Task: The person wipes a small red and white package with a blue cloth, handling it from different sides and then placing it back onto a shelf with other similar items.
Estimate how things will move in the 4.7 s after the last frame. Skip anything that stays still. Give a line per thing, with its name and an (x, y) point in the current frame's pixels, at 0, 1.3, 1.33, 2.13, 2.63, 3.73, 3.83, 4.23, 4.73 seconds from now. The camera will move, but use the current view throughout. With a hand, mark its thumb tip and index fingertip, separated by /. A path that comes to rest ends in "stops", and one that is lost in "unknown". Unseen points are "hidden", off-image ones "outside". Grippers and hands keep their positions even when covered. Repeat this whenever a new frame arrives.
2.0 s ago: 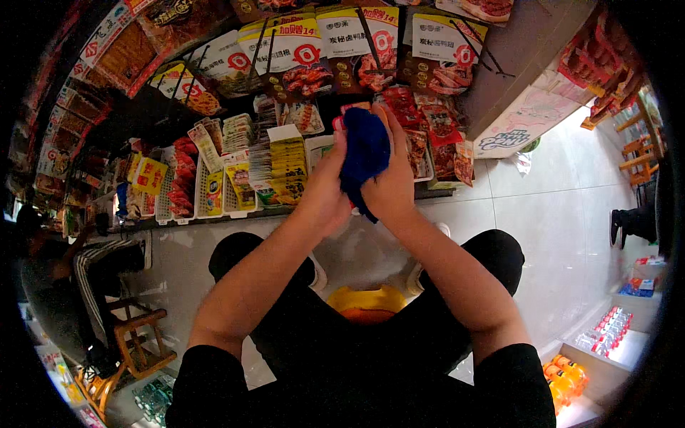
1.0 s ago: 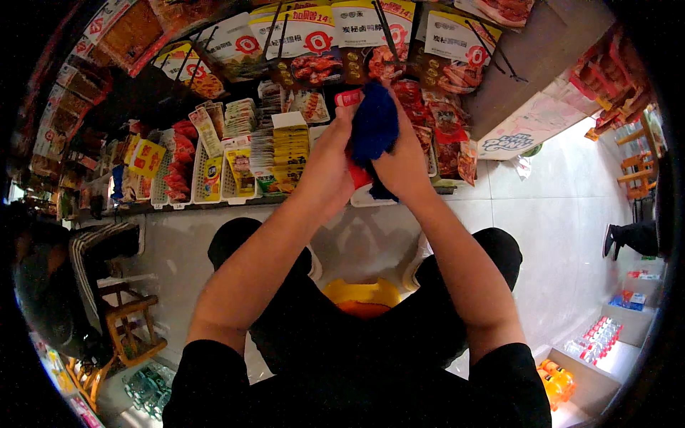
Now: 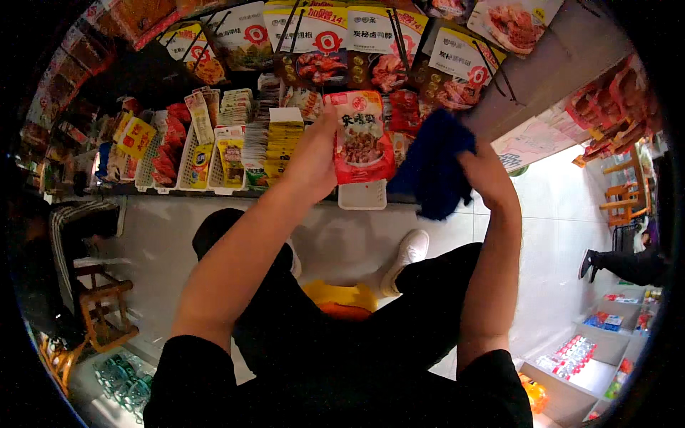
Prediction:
blue cloth: (436, 164) (465, 150) (467, 149) (384, 131) (362, 156) (399, 136) (399, 141) (378, 146) (392, 144)
red and white snack package: (361, 137) (365, 145) (366, 145) (351, 124) (343, 122) (374, 128) (374, 135) (361, 126) (366, 130)
left hand: (334, 100)/(366, 106) (345, 109)/(369, 120) (346, 109)/(369, 121) (354, 100)/(389, 115) (335, 100)/(359, 112) (365, 113)/(384, 113) (369, 119)/(384, 117) (350, 103)/(362, 103) (355, 105)/(369, 104)
right hand: (459, 150)/(456, 137) (476, 134)/(476, 129) (476, 135)/(476, 129) (359, 182)/(372, 138) (354, 215)/(354, 172) (384, 151)/(408, 125) (393, 142)/(407, 125) (391, 147)/(398, 124) (403, 141)/(396, 121)

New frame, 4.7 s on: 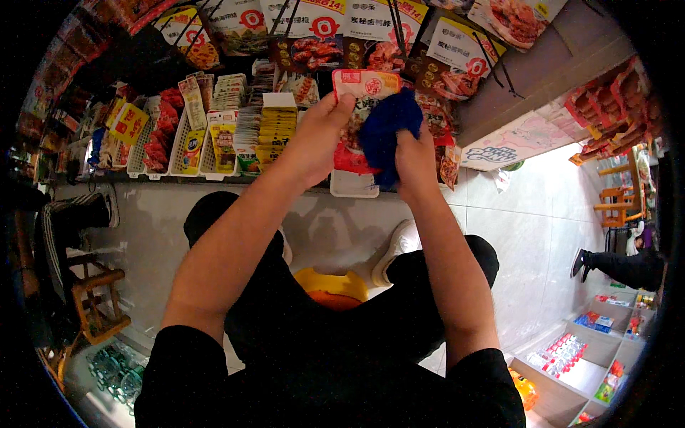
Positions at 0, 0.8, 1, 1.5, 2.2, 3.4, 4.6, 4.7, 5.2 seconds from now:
blue cloth: (387, 131) (364, 115) (362, 123) (373, 153) (340, 151) (389, 109) (416, 136) (436, 122) (610, 200)
red and white snack package: (361, 116) (336, 91) (327, 91) (361, 112) (322, 96) (359, 114) (400, 62) (423, 44) hidden
left hand: (350, 89)/(364, 90) (332, 82)/(356, 83) (310, 73)/(333, 69) (339, 83)/(336, 75) (318, 66)/(339, 69) (356, 89)/(387, 90) (369, 68)/(369, 42) (388, 68)/(390, 32) unknown
right hand: (399, 128)/(392, 108) (348, 161)/(354, 119) (360, 169)/(359, 135) (375, 156)/(384, 119) (337, 182)/(343, 144) (383, 149)/(393, 93) (412, 118)/(436, 83) (427, 109)/(450, 70) (633, 180)/(642, 159)

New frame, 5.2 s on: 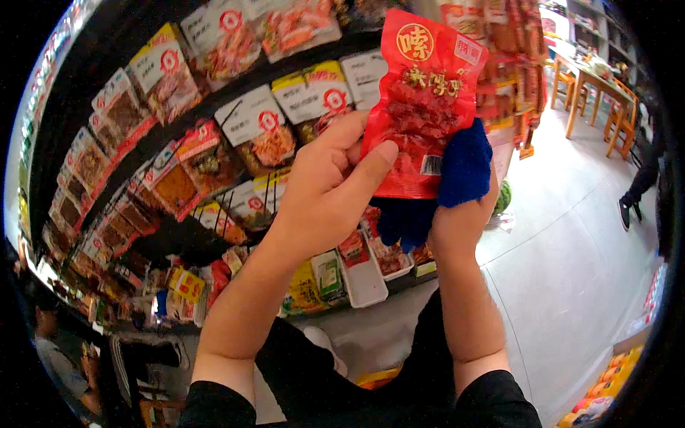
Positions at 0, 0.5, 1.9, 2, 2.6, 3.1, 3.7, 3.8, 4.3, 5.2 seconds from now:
blue cloth: (452, 182) (587, 237) (604, 282) (603, 285) (601, 287) (494, 260) (399, 239) (391, 239) (394, 235) (354, 238)
red and white snack package: (422, 107) (597, 153) (618, 208) (617, 212) (611, 212) (451, 206) (361, 233) (356, 234) (355, 237) (340, 276)
left hand: (394, 146)/(402, 118) (593, 197)/(594, 150) (621, 263)/(620, 203) (620, 266)/(619, 206) (608, 263)/(615, 210) (439, 190)/(454, 181) (343, 225)/(356, 219) (340, 227)/(351, 221) (336, 225)/(349, 224) (339, 245)/(352, 233)
right hand: (452, 150)/(462, 122) (589, 202)/(597, 174) (611, 254)/(620, 215) (625, 273)/(624, 222) (611, 260)/(612, 218) (484, 238)/(484, 206) (391, 242)/(381, 220) (388, 241)/(377, 221) (388, 242)/(375, 221) (353, 264)/(340, 229)

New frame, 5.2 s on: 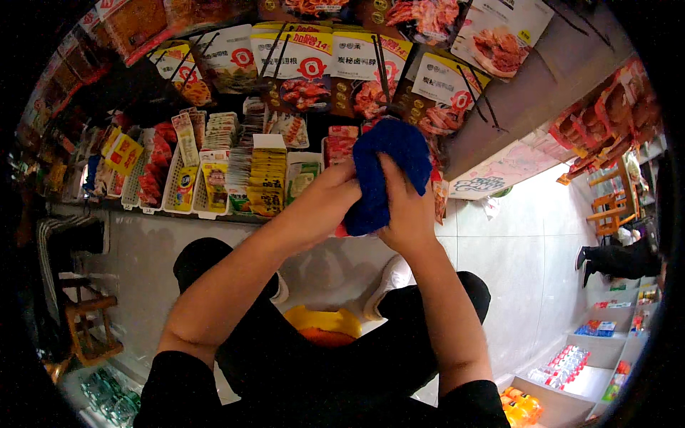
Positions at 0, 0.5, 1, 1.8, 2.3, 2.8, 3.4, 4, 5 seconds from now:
blue cloth: (383, 169) (384, 188) (375, 173) (359, 194) (386, 192) (354, 198) (363, 205) (355, 191) (347, 175)
red and white snack package: (348, 219) (350, 215) (374, 119) (366, 194) (361, 233) (356, 235) (351, 238) hidden hidden
left hand: (368, 175)/(385, 162) (360, 176)/(372, 178) (352, 139)/(376, 147) (346, 145)/(375, 156) (365, 170)/(387, 178) (335, 151)/(361, 159) (344, 175)/(366, 183) (334, 162)/(361, 164) (321, 150)/(353, 145)
right hand: (364, 201)/(372, 149) (379, 189)/(378, 155) (363, 208)/(375, 150) (343, 225)/(360, 172) (373, 202)/(385, 165) (345, 236)/(354, 185) (358, 222)/(363, 191) (332, 243)/(345, 200) (334, 216)/(342, 190)

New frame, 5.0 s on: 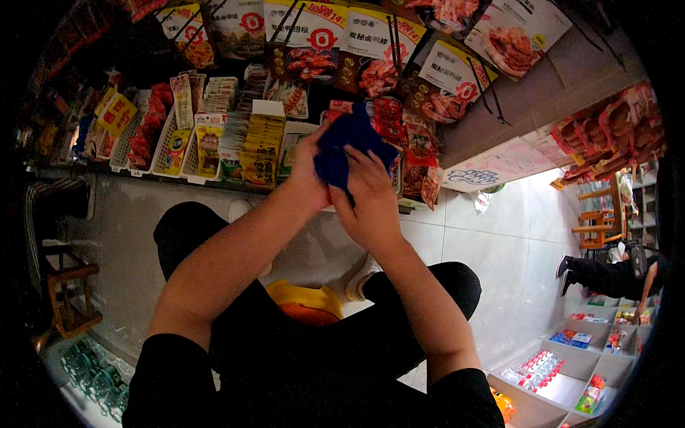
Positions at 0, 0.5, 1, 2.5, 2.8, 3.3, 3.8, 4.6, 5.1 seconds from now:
blue cloth: (349, 148) (429, 174) (380, 63) (389, 85) stops
left hand: (326, 119)/(358, 118) (327, 95)/(356, 90) (327, 89)/(356, 89) (332, 140)/(335, 129) (333, 141)/(334, 133) (323, 141)/(326, 133) (322, 139)/(323, 129) (318, 132)/(322, 120) (322, 130)/(323, 119)
right hand: (332, 186)/(343, 161) (484, 157)/(466, 140) (382, 58)/(394, 51) (365, 145)/(363, 141) (363, 145)/(361, 142) (367, 144)/(365, 137) (364, 141)/(362, 138) (357, 140)/(362, 136) (353, 142)/(359, 140)

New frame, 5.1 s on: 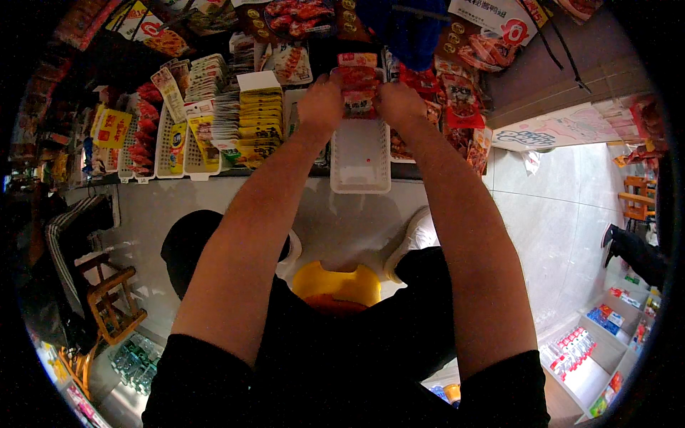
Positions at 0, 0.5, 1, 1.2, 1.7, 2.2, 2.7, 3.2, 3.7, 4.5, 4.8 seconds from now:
blue cloth: (405, 27) (405, 27) (405, 27) (405, 27) (405, 27) outside hidden hidden (493, 174) (320, 228) (379, 246)
red and white snack package: (359, 96) (358, 96) (357, 97) (360, 98) (361, 96) (353, 112) (353, 112) (353, 112) hidden hidden hidden
left hand: (334, 92)/(333, 78) (336, 87)/(334, 75) (333, 89)/(332, 73) (340, 90)/(337, 76) (346, 80)/(336, 67) outside unknown
right hand: (376, 100)/(384, 96) (376, 100)/(384, 97) (373, 108)/(384, 103) (376, 111)/(387, 106) (388, 100)/(399, 100) (449, 16)/(438, 17) unknown

